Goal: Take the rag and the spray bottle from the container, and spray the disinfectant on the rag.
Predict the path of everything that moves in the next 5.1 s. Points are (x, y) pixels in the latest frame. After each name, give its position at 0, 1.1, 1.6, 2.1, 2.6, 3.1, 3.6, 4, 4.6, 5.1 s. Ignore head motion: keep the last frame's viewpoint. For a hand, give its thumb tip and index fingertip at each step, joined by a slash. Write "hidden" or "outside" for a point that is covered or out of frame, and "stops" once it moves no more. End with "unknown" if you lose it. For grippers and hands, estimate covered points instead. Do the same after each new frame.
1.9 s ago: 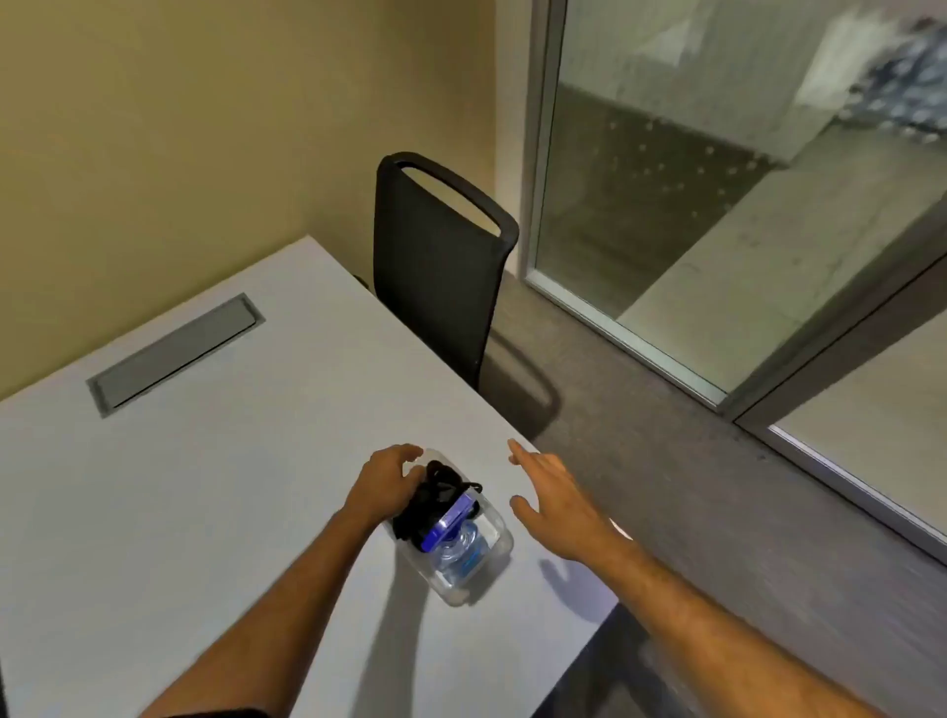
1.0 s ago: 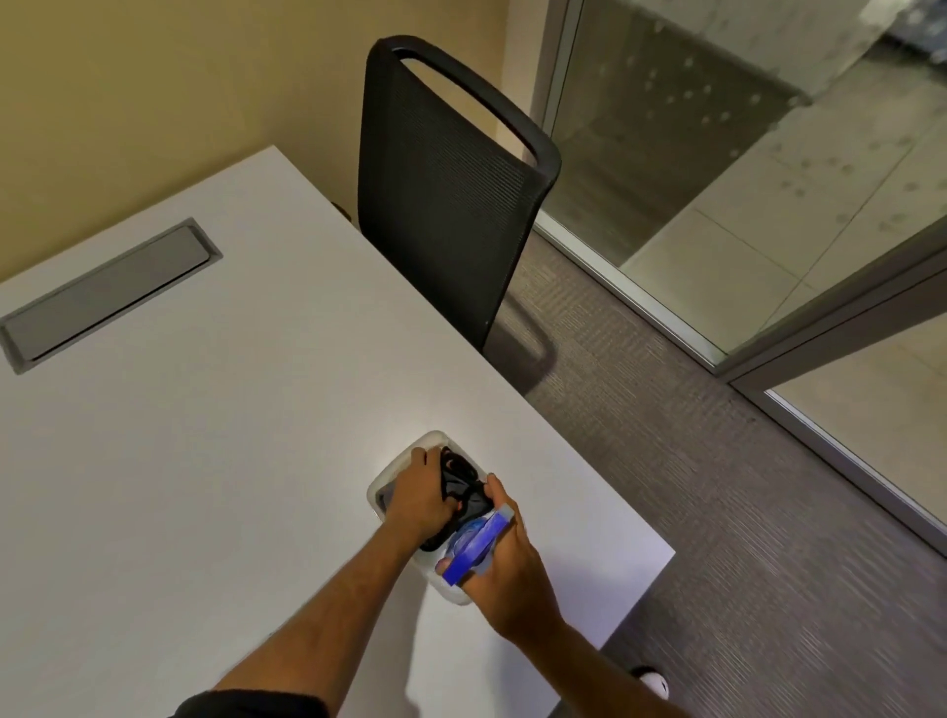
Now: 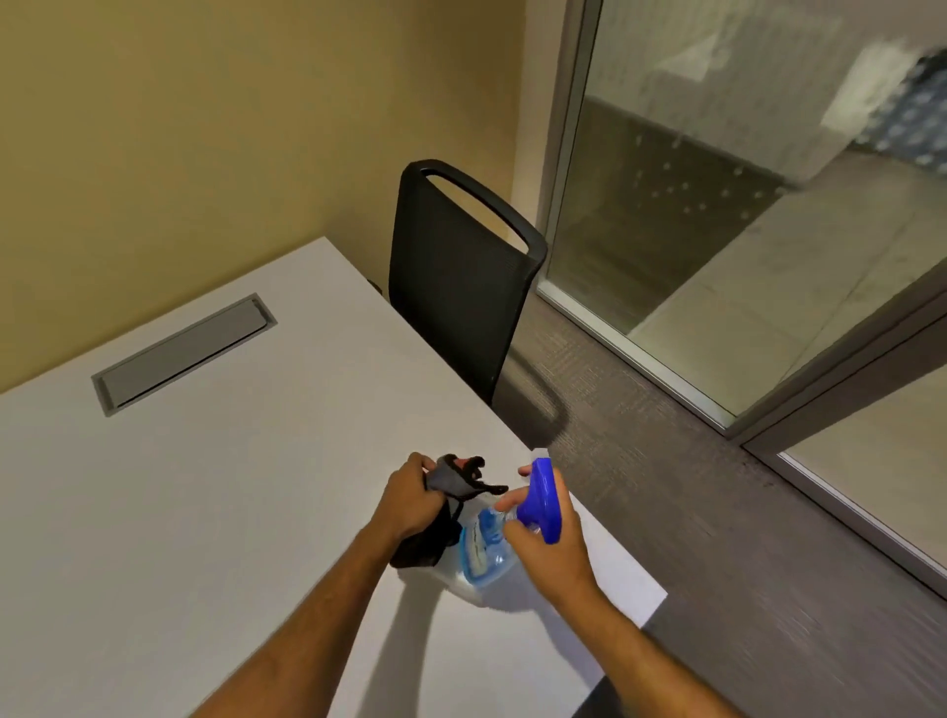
grey and orange rag: (442, 506) (870, 442) (906, 416) (941, 418) outside outside outside (907, 440) (749, 402) (620, 355)
blue spray bottle: (503, 533) outside outside outside outside outside outside outside outside (732, 629)
left hand: (438, 489)/(438, 475) (797, 377)/(782, 346) (823, 344)/(805, 317) (834, 333)/(859, 316) (859, 352)/(866, 326) (865, 361)/(867, 333) (844, 349)/(869, 327) (811, 349)/(830, 323) (696, 334)/(679, 308) (584, 297)/(575, 276)
right hand: (499, 532)/(525, 477) outside outside outside outside outside outside outside (868, 472)/(826, 515) (660, 495)/(663, 509)

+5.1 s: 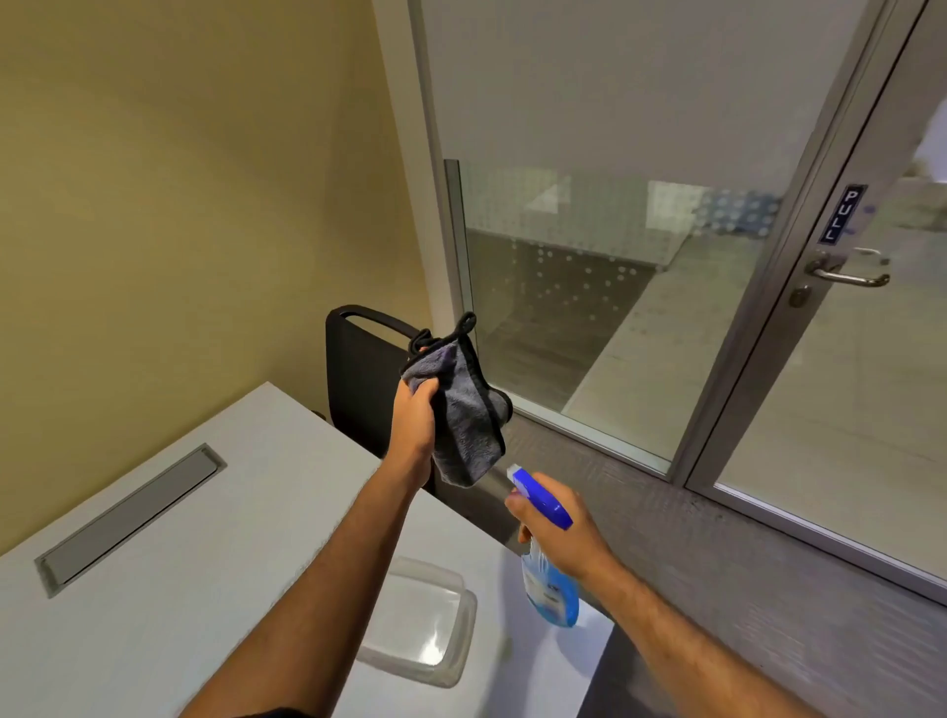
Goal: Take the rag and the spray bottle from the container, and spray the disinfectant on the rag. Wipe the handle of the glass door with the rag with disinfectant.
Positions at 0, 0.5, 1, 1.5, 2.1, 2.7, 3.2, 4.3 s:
grey and orange rag: (460, 409) (432, 444) (485, 442) (653, 397) (851, 331) (871, 282) (938, 259) (824, 272)
blue spray bottle: (546, 561) (509, 597) (525, 585) (575, 574) hidden hidden hidden hidden
left hand: (434, 378)/(431, 367) (410, 411)/(412, 406) (465, 408)/(468, 400) (641, 370)/(642, 360) (834, 331)/(840, 303) (854, 237)/(869, 218) (873, 191)/(911, 174) (871, 190)/(917, 167)
right hand: (512, 499)/(522, 512) (484, 585)/(501, 562) (507, 618)/(526, 549) (651, 407)/(661, 388) (867, 307)/(844, 311) (884, 263)/(881, 271) (939, 257)/outside (816, 278)/(834, 265)

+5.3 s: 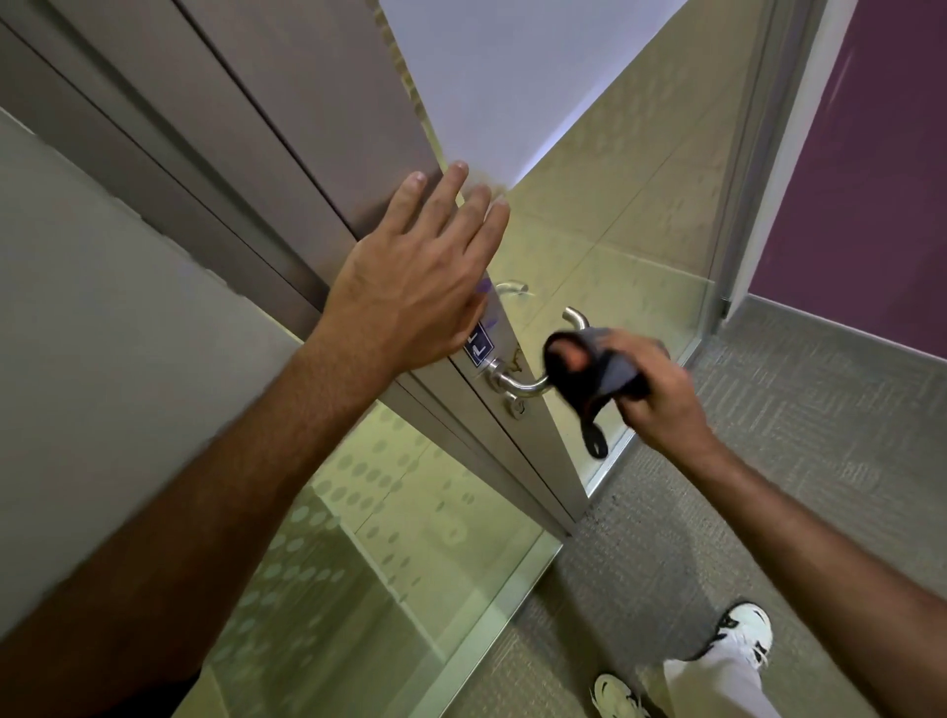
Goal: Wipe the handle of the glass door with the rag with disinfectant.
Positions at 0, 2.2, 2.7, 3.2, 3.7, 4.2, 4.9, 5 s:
grey and orange rag: (589, 375) (621, 352) (540, 390) (530, 283) (491, 335) (524, 341) (565, 341) (568, 332)
left hand: (488, 286)/(489, 187) (488, 287)/(481, 194) (484, 282)/(479, 189) (489, 269)/(489, 174) (486, 266)/(486, 182) (481, 274)/(479, 201) (486, 274)/(474, 215) (488, 271)/(475, 211)
right hand: (606, 380)/(603, 346) (618, 345)/(619, 326) (544, 413)/(506, 383) (525, 321)/(565, 235) (501, 382)/(490, 313) (539, 348)/(511, 318) (580, 347)/(555, 334) (589, 333)/(555, 312)

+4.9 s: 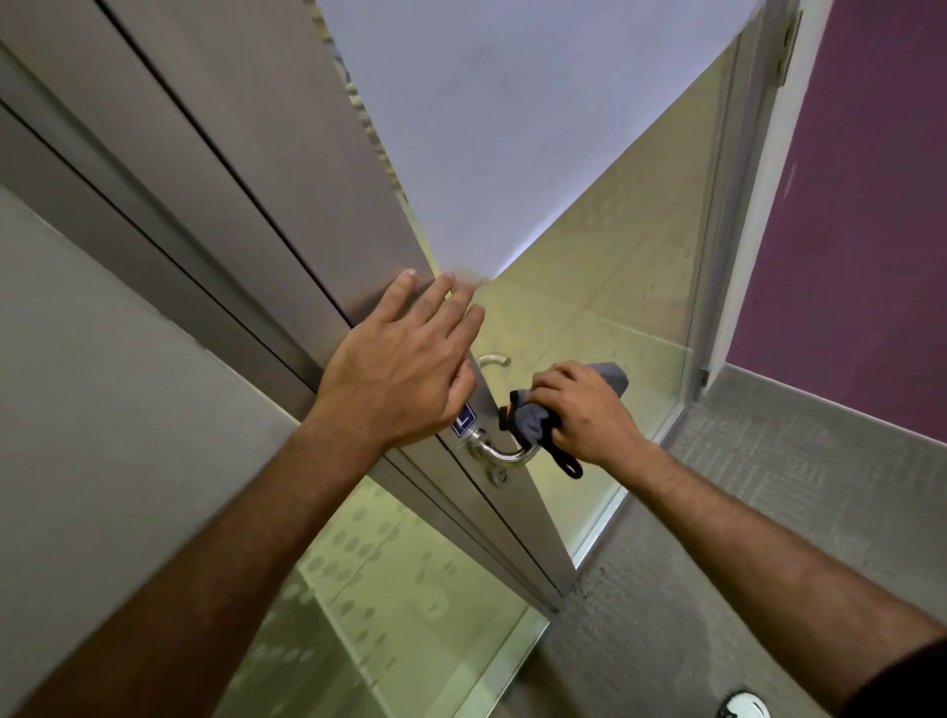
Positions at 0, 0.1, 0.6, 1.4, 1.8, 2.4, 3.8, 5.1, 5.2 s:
grey and orange rag: (545, 415) (548, 405) (532, 445) (556, 403) (550, 405) (516, 346) (503, 445) (553, 440) (522, 478)
left hand: (467, 359)/(459, 304) (469, 357)/(460, 300) (466, 357)/(460, 299) (470, 360)/(460, 302) (471, 357)/(462, 301) (474, 353)/(474, 268) (460, 364)/(474, 291) (469, 368)/(473, 303) (468, 366)/(473, 302)
right hand: (559, 421)/(535, 407) (567, 407)/(535, 387) (546, 438)/(539, 428) (563, 395)/(552, 394) (552, 377)/(537, 384) (512, 387)/(544, 312) (504, 479)/(477, 472) (568, 417)/(547, 420) (545, 451)/(522, 452)

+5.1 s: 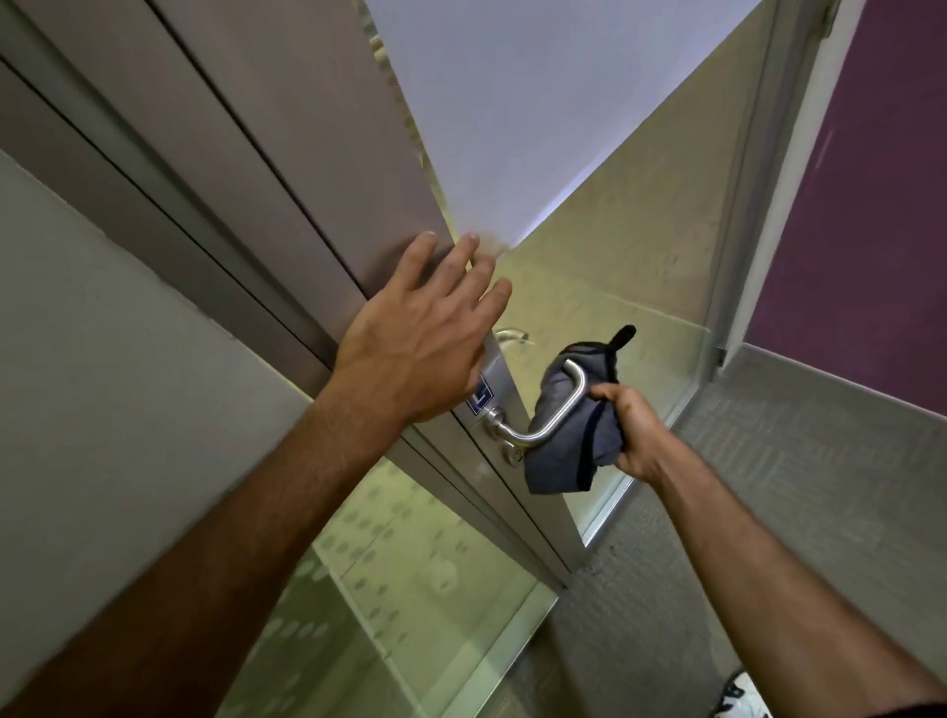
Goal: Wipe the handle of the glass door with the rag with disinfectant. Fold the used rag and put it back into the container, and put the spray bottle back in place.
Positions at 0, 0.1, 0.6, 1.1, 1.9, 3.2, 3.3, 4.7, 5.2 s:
grey and orange rag: (573, 419) (541, 457) (586, 468) (635, 428) (625, 416) hidden hidden hidden hidden
left hand: (492, 340)/(494, 271) (491, 338)/(494, 269) (487, 349)/(494, 284) (519, 414)/(529, 366) (598, 417)/(592, 394) unknown
right hand: (589, 395)/(567, 398) (565, 430)/(540, 431) (603, 437)/(587, 440) (634, 398)/(630, 385) (606, 394)/(570, 386) unknown

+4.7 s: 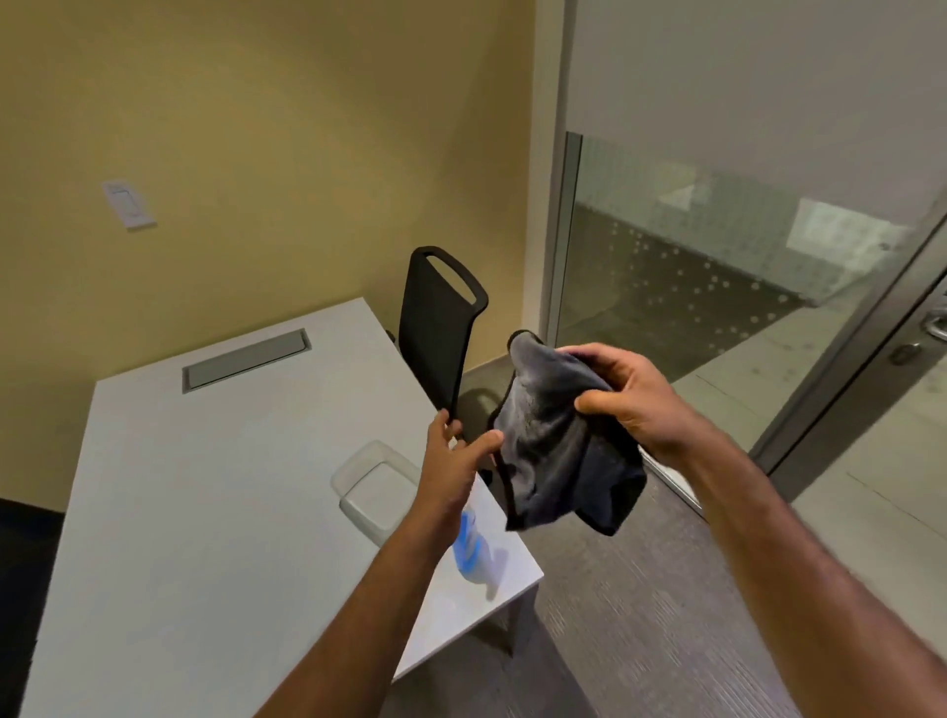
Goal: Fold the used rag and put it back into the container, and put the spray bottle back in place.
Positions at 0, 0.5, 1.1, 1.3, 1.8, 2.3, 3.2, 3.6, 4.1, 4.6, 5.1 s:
grey and orange rag: (562, 440) (499, 434) (387, 415) (384, 421) (370, 440) (373, 466) (379, 478) (380, 482) (376, 468) (369, 473) (369, 473)
left hand: (504, 427)/(456, 411) (477, 407)/(478, 388) (376, 393)/(335, 380) (352, 412)/(298, 382) (343, 442)/(323, 453) (346, 468)/(327, 467) (371, 473)/(362, 466) (365, 476)/(359, 469) (362, 469)/(363, 457) (382, 482)/(386, 463) (467, 555)/(449, 521)
right hand: (576, 407)/(554, 358) (498, 361)/(494, 339) (421, 405)/(400, 375) (410, 389)/(390, 372) (369, 404)/(368, 410) (370, 441)/(377, 427) (375, 454)/(375, 447) (374, 461)/(373, 451) (387, 429)/(383, 424) (430, 434)/(424, 436) (484, 514)/(450, 495)

